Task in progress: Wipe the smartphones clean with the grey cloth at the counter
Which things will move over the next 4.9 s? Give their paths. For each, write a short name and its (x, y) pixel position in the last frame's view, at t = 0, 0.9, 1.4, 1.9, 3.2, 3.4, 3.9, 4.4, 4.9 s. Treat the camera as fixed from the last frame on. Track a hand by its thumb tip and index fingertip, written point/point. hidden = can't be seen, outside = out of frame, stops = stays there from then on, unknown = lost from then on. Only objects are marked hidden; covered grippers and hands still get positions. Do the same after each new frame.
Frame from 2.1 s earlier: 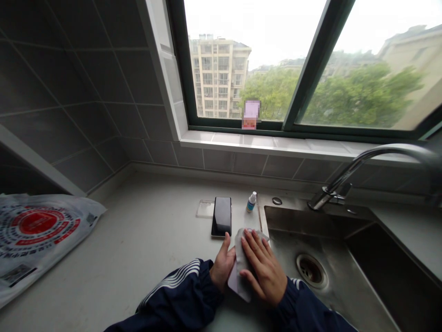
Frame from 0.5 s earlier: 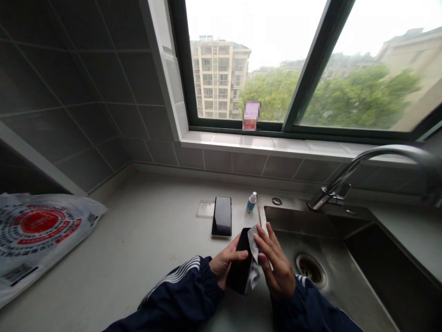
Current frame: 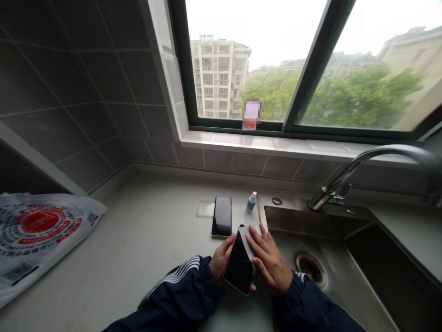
smartphone with rounded corners and pale back: (240, 263) (238, 260) (238, 262) (237, 253) (233, 248) (232, 245) (237, 256) (235, 260) (229, 264)
left hand: (234, 233)/(256, 237) (232, 229)/(258, 235) (233, 230)/(259, 238) (221, 226)/(251, 236) (219, 223)/(239, 224) (220, 222)/(240, 223) (231, 226)/(254, 230) (231, 231)/(251, 234) (226, 235)/(248, 236)
right hand: (254, 260)/(247, 236) (242, 290)/(234, 253) (238, 293)/(235, 250) (234, 324)/(223, 270) (229, 302)/(223, 270) (235, 292)/(227, 264) (249, 266)/(240, 249) (253, 265)/(242, 252) (250, 281)/(236, 258)

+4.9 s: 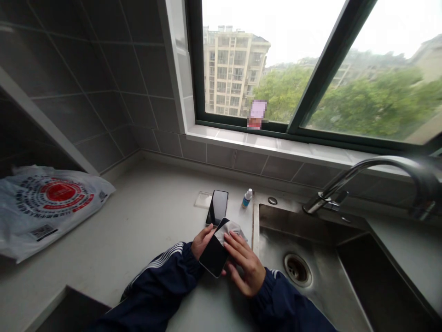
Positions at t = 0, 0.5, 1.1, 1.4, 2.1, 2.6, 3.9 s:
smartphone with rounded corners and pale back: (217, 248) (218, 248) (220, 249) (220, 248) (207, 228) (196, 202) (203, 199)
grey cleaning cloth: (231, 234) (233, 235) (235, 234) (236, 234) (244, 248) (240, 256) (240, 258)
right hand: (234, 265)/(224, 244) (235, 260)/(226, 245) (238, 256)/(231, 243) (238, 254)/(233, 241) (252, 237)/(252, 234) (250, 242)/(247, 236) (249, 242)/(245, 236)

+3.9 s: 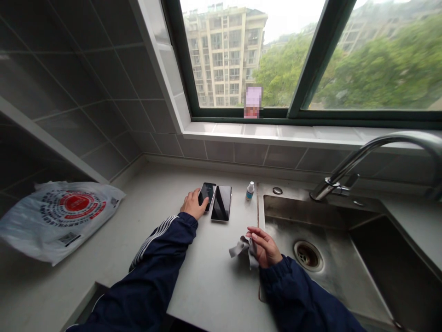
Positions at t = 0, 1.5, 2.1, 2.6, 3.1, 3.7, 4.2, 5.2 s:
large black smartphone with square corners: (222, 203) (222, 203) (222, 203) (222, 203) (222, 201) (222, 201) (224, 201) (229, 224)
grey cleaning cloth: (245, 251) (238, 246) (241, 252) (252, 250) (251, 249) (251, 249) (251, 248) (254, 246)
left hand: (207, 198)/(201, 188) (244, 248)/(237, 223) (232, 229)/(226, 237) (219, 220)/(218, 231) (232, 211)/(228, 202) (231, 210)/(225, 193) (232, 211)/(219, 186) (225, 208)/(239, 207)
right hand: (253, 235)/(250, 229) (248, 245)/(239, 236) (246, 253)/(236, 239) (250, 245)/(244, 241) (251, 242)/(245, 240) (253, 236)/(246, 235) (253, 241)/(247, 238) (256, 239)/(248, 234)

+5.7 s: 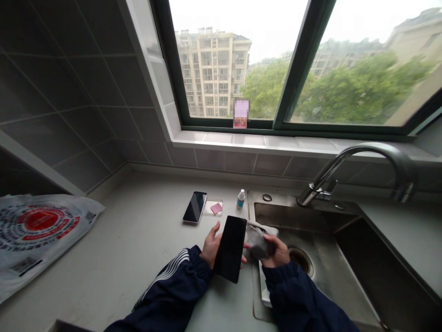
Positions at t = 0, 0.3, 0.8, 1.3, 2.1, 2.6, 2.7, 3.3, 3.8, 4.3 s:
grey cleaning cloth: (258, 241) (262, 235) (250, 236) (239, 242) (231, 244) (225, 247) (225, 248) (234, 239) (230, 244) (234, 242)
right hand: (263, 235)/(252, 228) (267, 230)/(261, 225) (250, 242)/(249, 224) (241, 266)/(232, 243) (234, 284)/(222, 246) (225, 280)/(215, 257) (225, 279)/(214, 259) (230, 266)/(226, 233) (222, 282)/(217, 246) (225, 274)/(224, 241)

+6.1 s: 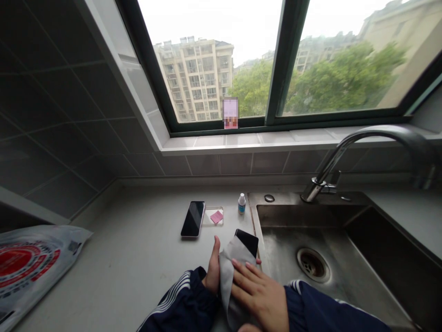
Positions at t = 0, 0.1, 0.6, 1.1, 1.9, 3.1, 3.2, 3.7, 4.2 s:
large black smartphone with square corners: (239, 269) (240, 272) (239, 272) (238, 280) (240, 271) (235, 264) (236, 265) (238, 276) (233, 265)
grey cleaning cloth: (234, 273) (237, 268) (235, 273) (246, 261) (237, 271) (230, 267) (232, 268) (240, 252) (230, 274)
left hand: (220, 236)/(256, 254) (223, 235)/(254, 244) (220, 236)/(255, 250) (222, 236)/(252, 241) (217, 236)/(247, 252) (214, 232)/(246, 239) (214, 233)/(246, 239) (218, 236)/(245, 234) (212, 233)/(247, 242)
right hand: outside/(221, 278) (234, 318)/(225, 265) outside/(222, 279) (246, 297)/(236, 255) (235, 291)/(225, 277) (239, 317)/(223, 280) (237, 318)/(221, 277) (241, 283)/(230, 248) outside/(215, 299)

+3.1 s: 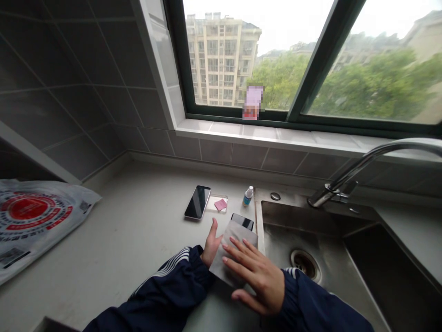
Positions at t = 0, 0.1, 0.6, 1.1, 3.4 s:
large black smartphone with square corners: (235, 250) (237, 251) (237, 261) (234, 250) (234, 264)
grey cleaning cloth: (232, 252) (233, 253) (242, 240) (231, 258) (243, 246)
right hand: (235, 297)/(224, 262) (233, 297)/(222, 259) (240, 267)/(233, 235) outside/(214, 277) (238, 268)/(232, 241)

